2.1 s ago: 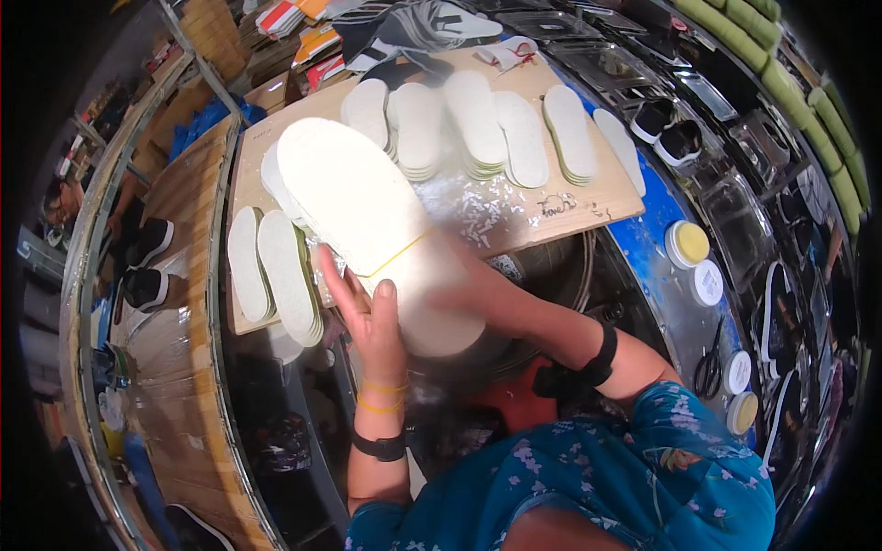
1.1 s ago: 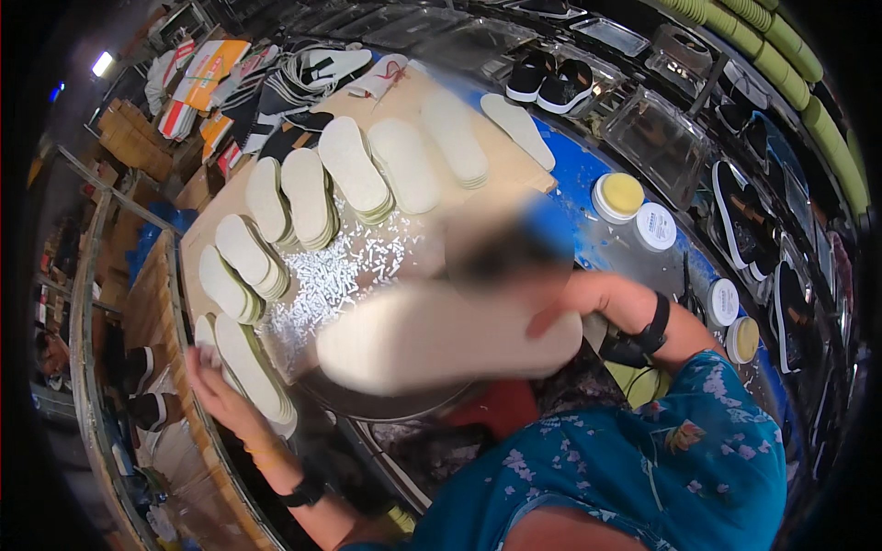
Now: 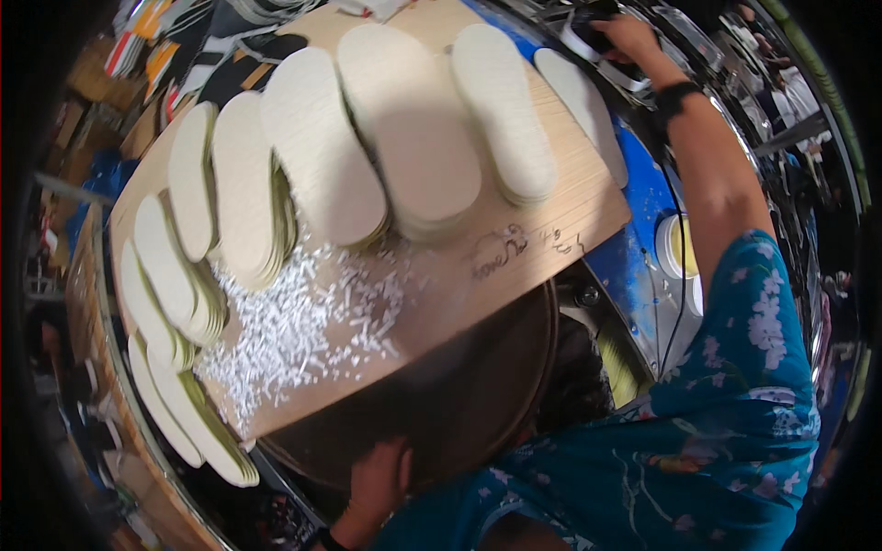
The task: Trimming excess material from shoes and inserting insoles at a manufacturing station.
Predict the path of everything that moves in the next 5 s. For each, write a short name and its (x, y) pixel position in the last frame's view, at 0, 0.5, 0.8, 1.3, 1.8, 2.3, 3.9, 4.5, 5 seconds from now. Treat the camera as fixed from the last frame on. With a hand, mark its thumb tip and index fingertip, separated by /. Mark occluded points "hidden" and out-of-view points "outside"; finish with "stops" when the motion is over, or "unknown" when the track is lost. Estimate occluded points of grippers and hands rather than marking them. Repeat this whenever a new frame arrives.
pair of black slip-on shoes: (606, 44) (596, 375) (376, 450) (383, 430) (299, 485) (351, 523) (353, 429) (347, 469) (345, 470)
black-handled scissors: (706, 369) (706, 369) (706, 369) (700, 359) (683, 401) (399, 515) (659, 345) hidden hidden
left hand: (406, 454)/(402, 441) (370, 460)/(350, 423) (343, 461)/(300, 434) (390, 451)/(348, 439) (323, 520)/(326, 505) (353, 544)/(357, 526) (356, 472)/(352, 451) (316, 517)/(298, 482) (187, 320)/(177, 316)
right hand: (592, 26)/(604, 31) (601, 489)/(632, 490) (428, 529)/(416, 515) (702, 370)/(710, 359) (681, 405)/(675, 361) (400, 536)/(389, 493) (648, 361)/(659, 324) (359, 432)/(334, 387) (218, 294)/(214, 283)

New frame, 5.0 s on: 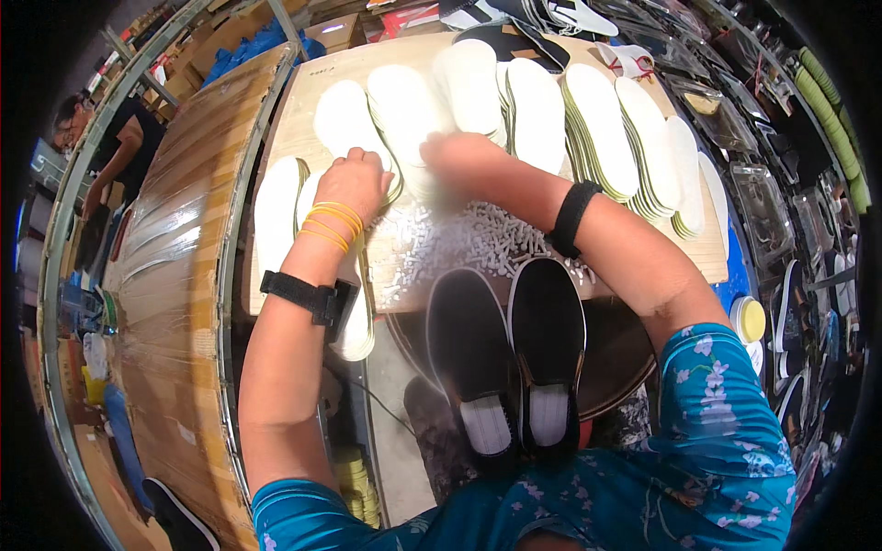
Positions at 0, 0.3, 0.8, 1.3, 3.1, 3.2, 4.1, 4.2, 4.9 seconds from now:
pair of black slip-on shoes: (507, 361) (507, 361) (507, 361) (507, 361) (516, 358) (519, 362) (523, 383) (523, 384) (517, 374)
white and green insole: (351, 127) (338, 113) (393, 504) (492, 447) (479, 414) stops
white and green insole: (407, 117) (416, 76) (666, 408) (576, 512) (614, 412) (618, 416) (566, 401) (563, 401) (566, 421)
left hand: (384, 178)/(370, 169) (334, 131)/(321, 136) (283, 524)/(295, 511) (495, 489)/(501, 464) (583, 369)/(576, 367) (584, 372)/(579, 366) (540, 474)/(553, 461) (543, 473)/(555, 463) (435, 336)/(428, 343)
right hand: (440, 175)/(440, 165) (474, 114)/(468, 107) (763, 378)/(757, 362) outside (612, 398)/(617, 397) (616, 407)/(620, 407) (563, 440)/(562, 430) (560, 443)/(563, 429) (619, 413)/(613, 386)

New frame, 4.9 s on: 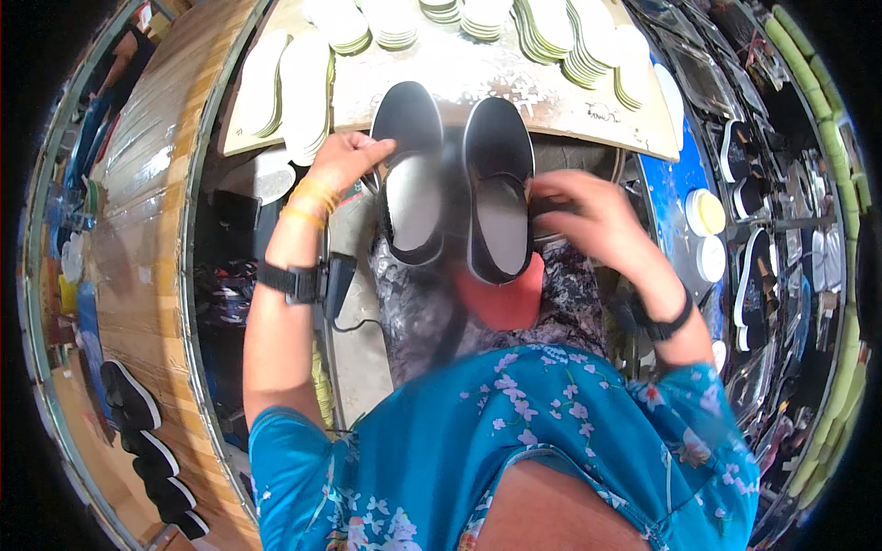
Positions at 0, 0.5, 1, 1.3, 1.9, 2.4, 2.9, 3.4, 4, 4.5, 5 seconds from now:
black-handled scissors: hidden (696, 318) (707, 326) (691, 184) (438, 135) (531, 127) (455, 128) (482, 104) (527, 190) (514, 196) (589, 187)
white and green insole: (412, 201) (412, 201) (412, 201) (412, 201) (412, 201) (412, 201) (412, 201) (412, 201) (408, 221) hidden hidden
left hand: (382, 144)/(375, 154) (363, 148)/(369, 151) (376, 161)/(376, 151) (378, 157)/(376, 157) (375, 146)/(374, 149) (366, 172)/(361, 165) (372, 161)/(372, 165) (362, 168)/(370, 180) (445, 195)/(434, 176) (405, 224)/(408, 172) (417, 190)/(411, 172)
right hand: (557, 225)/(549, 194) (682, 338)/(696, 327) (705, 333)/(710, 313) (698, 197)/(666, 163) (470, 131)/(430, 115) (519, 159)/(515, 130) (478, 127)/(457, 110) (480, 121)/(467, 97) (513, 202)/(530, 175) (503, 206)/(521, 178) (578, 190)/(567, 177)

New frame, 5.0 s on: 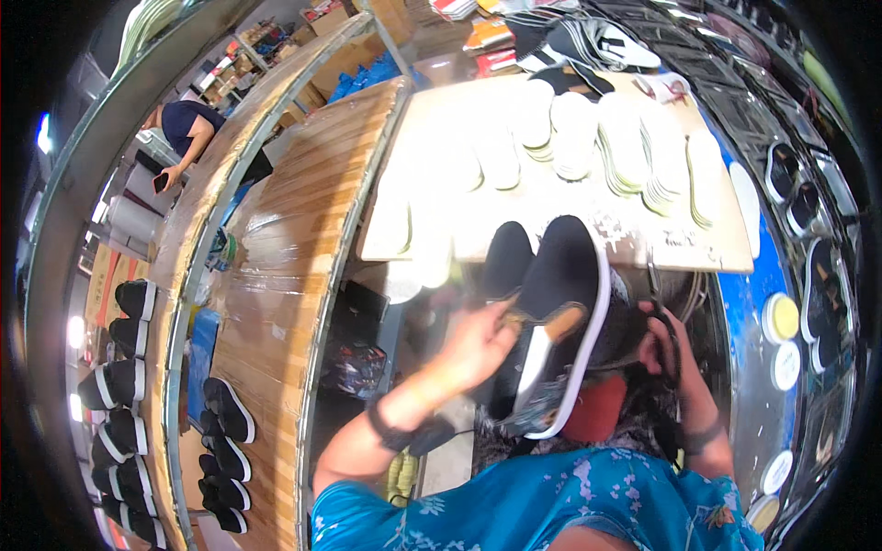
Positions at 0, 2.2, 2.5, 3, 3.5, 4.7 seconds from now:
pair of black slip-on shoes: (544, 317) (305, 146) stops
pair of black slip-on shoes: (792, 190) (607, 261) (555, 303) (550, 299) (477, 345) (491, 335)
black-handled scissors: (659, 317) (576, 382) (507, 400) (640, 357) (626, 368) (710, 346)
left hand: (510, 323)/(508, 307) (525, 299)/(541, 290) (501, 325)/(492, 314) (548, 315)/(531, 317) (466, 363)/(478, 358) (482, 359)/(489, 357)
right hand: (646, 321)/(642, 308) (609, 348)/(594, 305) (520, 392)/(506, 352) (606, 358)/(604, 332) (590, 359)/(589, 333) (675, 359)/(683, 340)

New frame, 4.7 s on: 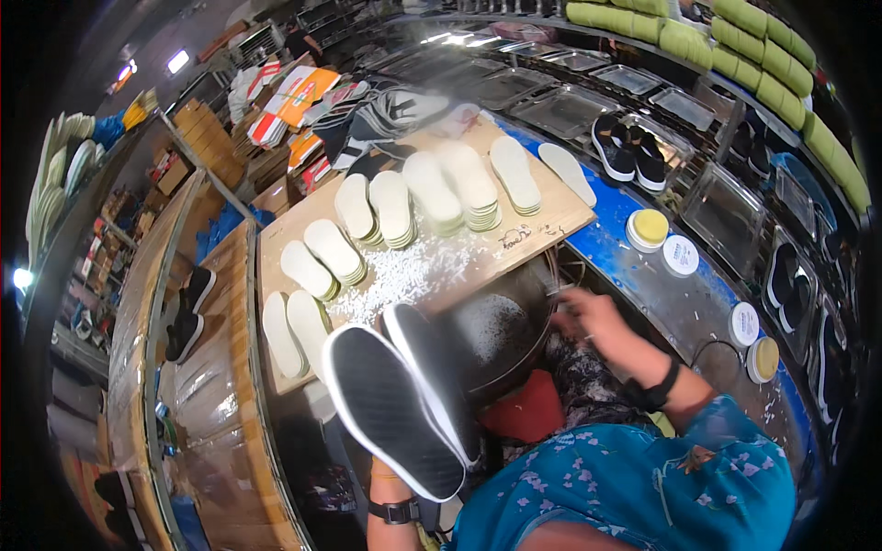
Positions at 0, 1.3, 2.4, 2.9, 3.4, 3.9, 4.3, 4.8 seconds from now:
pair of black slip-on shoes: (402, 399) (407, 376) (441, 354) stops
black-handled scissors: (562, 296) (687, 301) stops
white and green insole: hidden hidden hidden hidden (352, 206) (292, 213) (362, 440) (430, 384)
white and green insole: hidden hidden hidden hidden (387, 200) (405, 157) (548, 329) (485, 368)
left hand: (407, 422)/(413, 417) (424, 405)/(430, 401) (339, 287)/(317, 277) (329, 290)/(325, 284) (378, 233)/(367, 227) (298, 223)/(290, 228) (289, 461)/(302, 457) (440, 415)/(438, 394)
right hand: (560, 325)/(559, 308) (586, 330)/(572, 297) (360, 277)/(354, 264) (357, 276)/(355, 273) (401, 241)/(400, 237) (426, 161)/(415, 146) (594, 256)/(580, 243) (509, 392)/(491, 382)

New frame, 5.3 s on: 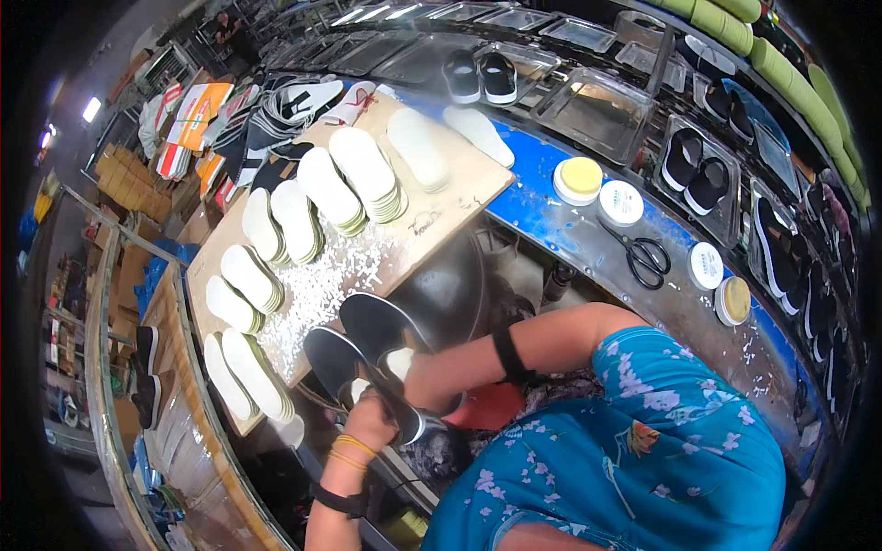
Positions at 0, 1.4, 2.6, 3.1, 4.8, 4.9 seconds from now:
pair of black slip-on shoes: (375, 365) (161, 443) stops
pair of black slip-on shoes: (480, 76) (480, 76) (442, 100) (378, 357) (319, 415) (320, 419)
left hand: (394, 418)/(382, 393) (320, 391)/(320, 381) (410, 379)/(401, 370) (370, 395)/(340, 392) (331, 441)/(335, 428) (331, 435)/(336, 423)
right hand: (429, 402)/(429, 397) (453, 308)/(442, 303) (465, 109)/(472, 107) (418, 429)/(407, 414) (659, 263)/(655, 234) (642, 273)/(645, 239)

